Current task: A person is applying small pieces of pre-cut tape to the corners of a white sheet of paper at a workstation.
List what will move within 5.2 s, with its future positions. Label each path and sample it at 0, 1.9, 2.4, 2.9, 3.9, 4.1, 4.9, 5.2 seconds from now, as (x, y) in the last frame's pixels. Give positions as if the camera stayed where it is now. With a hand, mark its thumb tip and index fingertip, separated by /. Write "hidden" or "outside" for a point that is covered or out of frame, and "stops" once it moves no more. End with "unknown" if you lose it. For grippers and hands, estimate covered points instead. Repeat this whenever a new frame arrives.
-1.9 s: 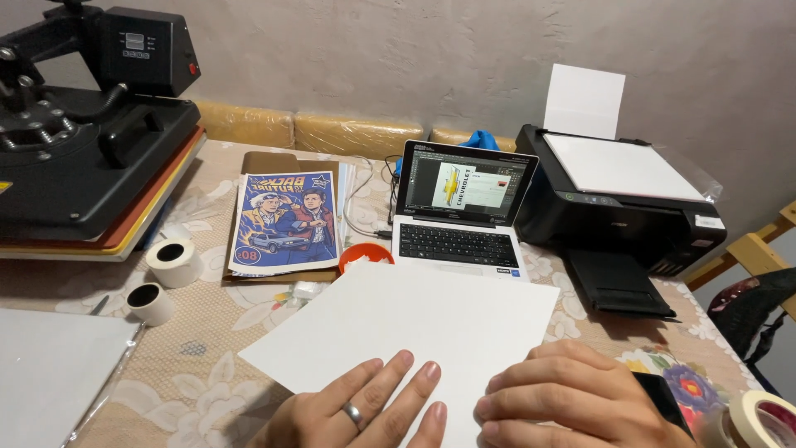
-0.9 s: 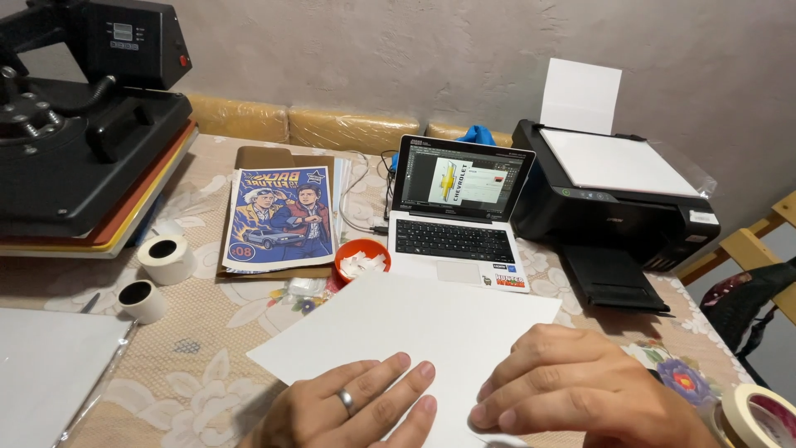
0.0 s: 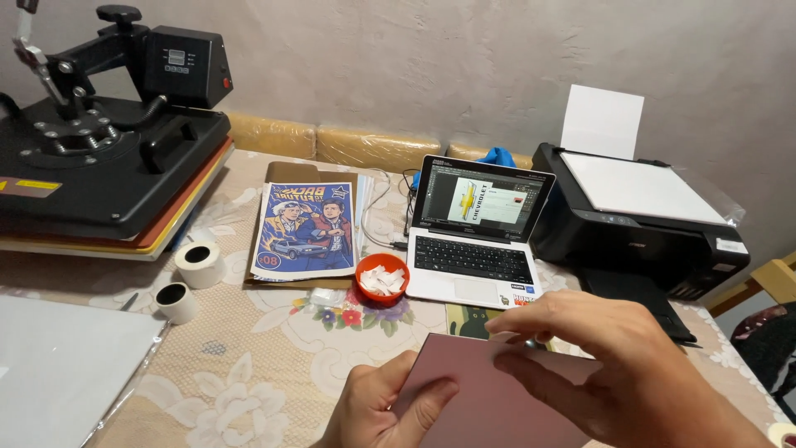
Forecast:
white paper sheet: (498, 417) (512, 388) (498, 380) (483, 376) (486, 396) (482, 397) (477, 393) (439, 371)
small white tape piece: (507, 347) (452, 327) (438, 315) (426, 303) (460, 330) (464, 330) (459, 318) (394, 297)
left hand: (449, 386)/(459, 364) (424, 359)/(435, 337) (413, 346)/(427, 325) (405, 339)/(416, 315) (430, 352)/(448, 342) (428, 350)/(445, 350) (426, 340)/(441, 343) (366, 316)/(389, 303)

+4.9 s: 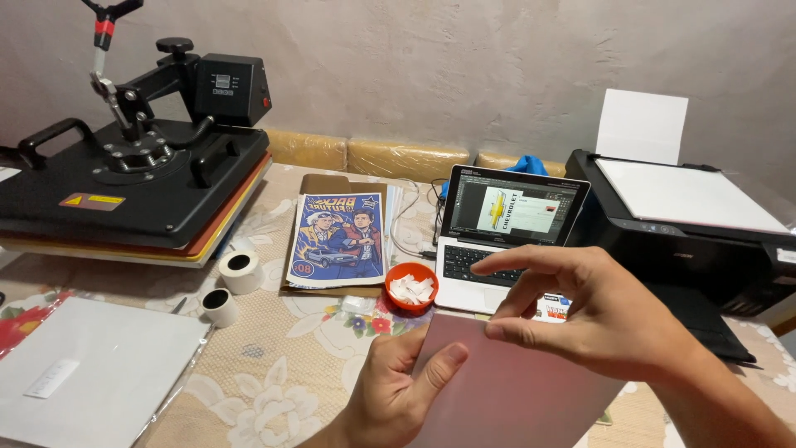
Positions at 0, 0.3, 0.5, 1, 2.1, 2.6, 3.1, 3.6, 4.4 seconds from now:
white paper sheet: (512, 401) (474, 379) (454, 374) (440, 388) (432, 400) stops
small white tape piece: (493, 327) (427, 305) (408, 295) hidden hidden hidden hidden hidden hidden
small white tape piece: hidden hidden hidden hidden hidden (423, 264) (499, 366) (486, 373) (484, 378)
left hand: (460, 348)/(475, 351) (401, 323)/(422, 311) (391, 312)/(411, 300) (397, 325)/(395, 318) (419, 291)/(418, 290) (420, 271)/(422, 263) (499, 378)/(502, 358) (479, 378)/(477, 373) (477, 387)/(486, 381)
right hand: (493, 326)/(474, 277) (586, 350)/(561, 303) (568, 363)/(549, 316) (501, 382)/(501, 376) (501, 437)/(503, 442) unknown

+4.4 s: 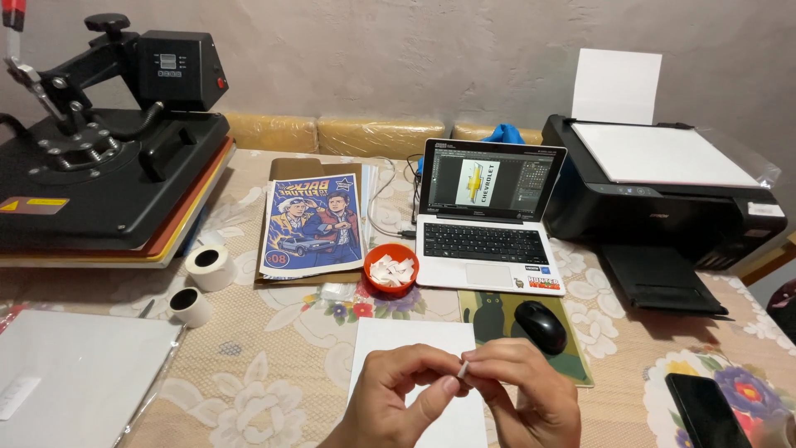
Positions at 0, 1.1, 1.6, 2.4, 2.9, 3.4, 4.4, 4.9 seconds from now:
white paper sheet: (415, 393) (415, 393) (415, 393) (415, 393) (415, 393) (417, 389) (443, 365) (460, 370)
small white tape piece: (463, 370) (467, 373) (506, 341) (483, 411) (484, 418) (533, 384) (567, 364) (593, 348)
left hand: (456, 381)/(466, 372) (457, 379)/(462, 380) (418, 333)/(419, 340) (393, 223)/(392, 218) (433, 307)/(430, 307) (420, 366)/(424, 323) (389, 296)/(390, 271) (408, 325)/(419, 309)
right hand: (468, 371)/(468, 366) (466, 387)/(470, 378) (526, 335)/(513, 332) (489, 403)/(486, 411) (494, 399)/(482, 407) (537, 375)/(502, 375) (561, 370)/(524, 353) (623, 337)/(610, 317)

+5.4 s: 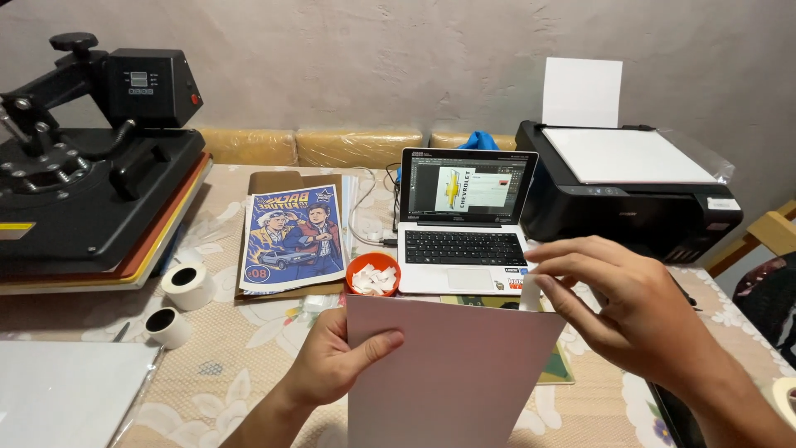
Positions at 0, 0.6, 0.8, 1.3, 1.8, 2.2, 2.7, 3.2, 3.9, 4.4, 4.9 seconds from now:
white paper sheet: (444, 381) (447, 375) (450, 373) (446, 372) (446, 369) (448, 371) (455, 379) (456, 382) (455, 380) (450, 375) (445, 362)
small white tape piece: (529, 292) (536, 294) (538, 296) (542, 305) (531, 307) (537, 307) (539, 322) (546, 332) (529, 312) hidden hidden
left hand: (396, 338)/(406, 321) (402, 328)/(411, 309) (402, 327)/(412, 309) (401, 326)/(411, 311) (397, 321)/(407, 309) (396, 327)/(405, 312) (402, 338)/(411, 330) (402, 343)/(412, 328) (401, 343)/(412, 324) (399, 338)/(409, 324) (402, 313)/(409, 308)
right hand: (544, 284)/(534, 280) (554, 292)/(536, 292) (557, 294)/(532, 292) (538, 318)/(529, 305) (532, 324)/(520, 291) (569, 291)/(537, 270) (543, 326)/(531, 275) (544, 345)/(539, 286) (530, 320)/(526, 310) (546, 298)/(523, 289) (541, 278)/(523, 263)

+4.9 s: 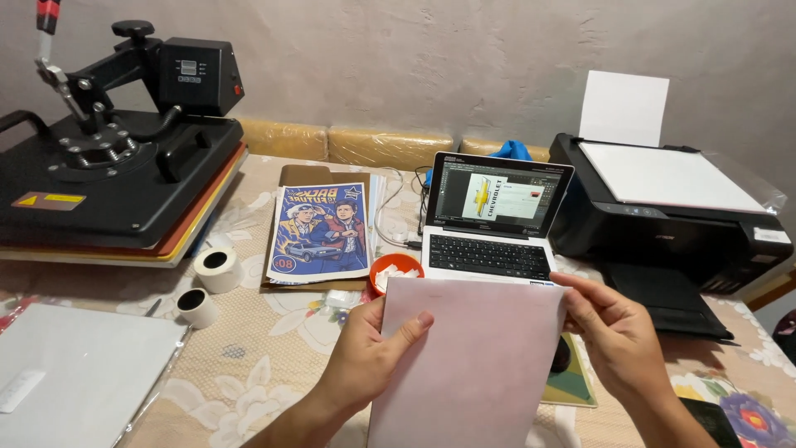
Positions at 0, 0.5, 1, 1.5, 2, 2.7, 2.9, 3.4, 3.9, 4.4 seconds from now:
white paper sheet: (465, 371) (468, 364) (446, 349) (398, 375) (401, 404) (405, 407) stops
small white tape piece: hidden hidden hidden hidden hidden hidden hidden hidden (409, 307) (420, 347)
left hand: (429, 316)/(435, 313) (403, 295)/(379, 332) (370, 264)/(375, 282) (331, 299)/(328, 285) (319, 373)/(297, 373) (320, 403)/(312, 384) (327, 397)/(313, 383) (333, 377)/(316, 371) (410, 339)/(407, 324) (429, 357)/(431, 353)
right hand: (571, 295)/(552, 278) (536, 341)/(528, 330) (506, 393)/(496, 346) (474, 408)/(470, 380) (479, 406)/(468, 385) (427, 332)/(430, 326) (402, 289)/(404, 283) (402, 283)/(396, 278) (422, 306)/(416, 301) (433, 366)/(423, 341)

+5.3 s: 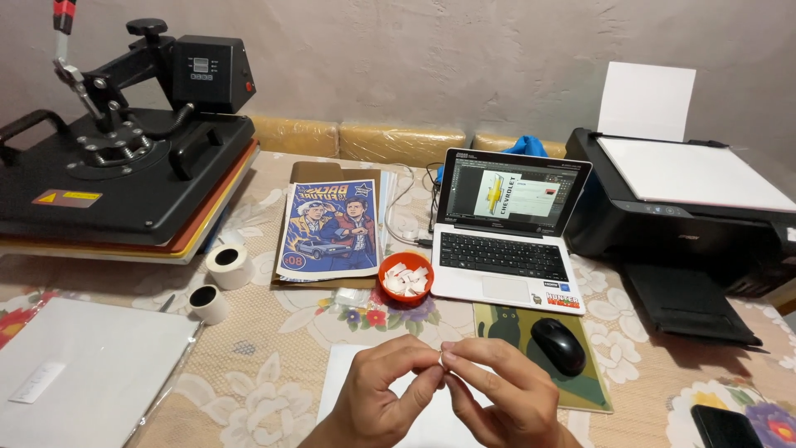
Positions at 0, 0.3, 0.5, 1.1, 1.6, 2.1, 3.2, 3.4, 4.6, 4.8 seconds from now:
white paper sheet: (420, 408) (420, 408) (420, 408) (420, 408) (420, 408) (421, 409) (419, 408) (421, 407) (467, 414) (464, 415)
small white tape piece: (442, 363) (467, 367) (516, 352) (487, 378) (510, 365) (521, 356) (537, 397) (538, 396) (441, 339) (442, 340)
translucent tape backing: hidden (454, 370) (418, 297) hidden hidden hidden hidden hidden hidden hidden
left hand: (440, 369)/(450, 363) (443, 378)/(452, 378) (412, 303)/(417, 303) (395, 225)/(408, 220) (371, 389)/(378, 342) (375, 402)/(376, 347) (328, 389)/(341, 358) (333, 382)/(351, 377) (390, 378)/(405, 376) (390, 376)/(403, 373)
right hand: (449, 373)/(443, 355) (481, 362)/(468, 357) (538, 343)/(524, 337) (499, 369)/(490, 370) (518, 360)/(514, 369) (526, 356)/(521, 358) (553, 385)/(543, 388) (555, 384)/(544, 391) (446, 327)/(443, 340) (448, 329)/(447, 351)

